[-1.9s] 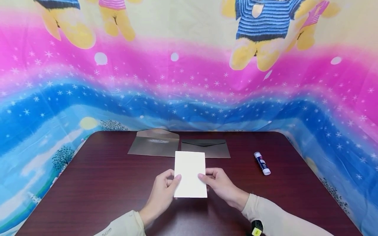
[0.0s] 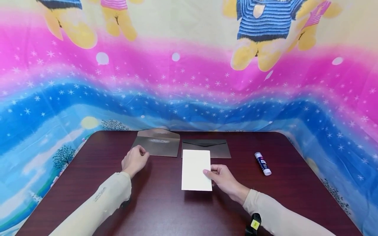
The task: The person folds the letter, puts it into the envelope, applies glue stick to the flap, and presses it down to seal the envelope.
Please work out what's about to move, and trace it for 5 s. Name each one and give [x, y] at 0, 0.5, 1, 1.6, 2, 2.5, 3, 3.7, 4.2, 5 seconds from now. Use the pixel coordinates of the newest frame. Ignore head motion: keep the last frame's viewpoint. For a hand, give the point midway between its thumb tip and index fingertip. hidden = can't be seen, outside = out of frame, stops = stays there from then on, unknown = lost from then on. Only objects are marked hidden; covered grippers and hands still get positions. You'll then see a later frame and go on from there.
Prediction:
gold paper envelope: [155, 144] [155, 144] [155, 144] [155, 145] [156, 148] [156, 150] [154, 150] [147, 152] [149, 151] [161, 160]
left hand: [147, 153] [139, 147] [140, 148] [139, 153] [136, 152] [134, 151] [132, 147] [127, 146] [133, 146] [153, 151]

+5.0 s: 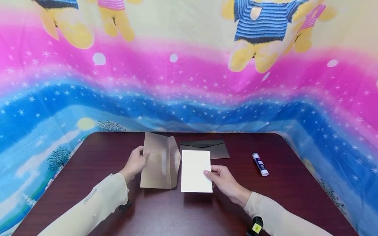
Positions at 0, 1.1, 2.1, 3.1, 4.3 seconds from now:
gold paper envelope: [159, 161] [172, 173] [178, 178] [179, 176] [181, 175]
left hand: [150, 152] [164, 165] [171, 169] [169, 167] [166, 165]

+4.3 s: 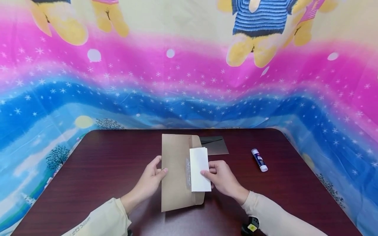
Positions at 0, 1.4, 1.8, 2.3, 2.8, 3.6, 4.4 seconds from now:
left hand: [164, 163] [171, 165] [170, 165] [175, 167] [178, 171] [177, 169] [168, 166]
right hand: [202, 171] [199, 174] [197, 176] [195, 180] [196, 181] [194, 180] [198, 172]

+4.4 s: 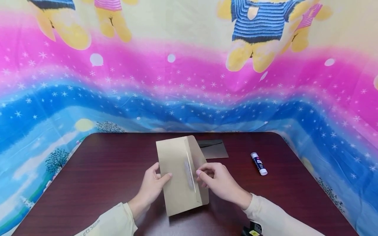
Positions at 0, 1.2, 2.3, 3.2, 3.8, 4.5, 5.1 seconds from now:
gold paper envelope: [180, 176] [173, 159] [185, 163] [187, 180] [188, 182] stops
left hand: [168, 169] [170, 163] [159, 167] [160, 190] stops
right hand: [198, 175] [195, 185] [212, 170] [216, 187] stops

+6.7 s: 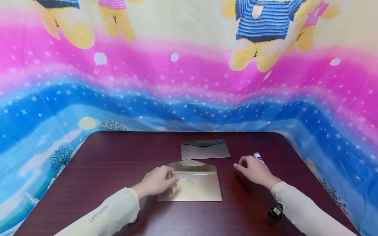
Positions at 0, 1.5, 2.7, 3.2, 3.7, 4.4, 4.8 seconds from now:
blue and white glue stick: [260, 159] [252, 158] [204, 179] [196, 187] [198, 194] stops
translucent glue stick cap: [257, 155] [246, 153] [195, 178] hidden hidden hidden hidden
left hand: [179, 181] [201, 200] [189, 177] [196, 191] [195, 198] stops
right hand: [239, 167] [256, 161] [207, 181] [196, 190] [196, 203] stops

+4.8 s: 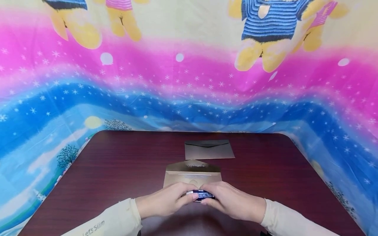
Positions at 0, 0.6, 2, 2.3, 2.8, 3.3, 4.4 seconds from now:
blue and white glue stick: [202, 195] [210, 188] [212, 187] [211, 188] [212, 188] [212, 188] [209, 170]
translucent glue stick cap: hidden [175, 177] [137, 150] [137, 152] [137, 153] hidden [136, 154]
left hand: [201, 200] [181, 176] [140, 151] [139, 152] [140, 154] [142, 149] [194, 166]
right hand: [202, 202] [209, 193] [211, 193] [211, 194] [211, 194] [211, 193] [208, 176]

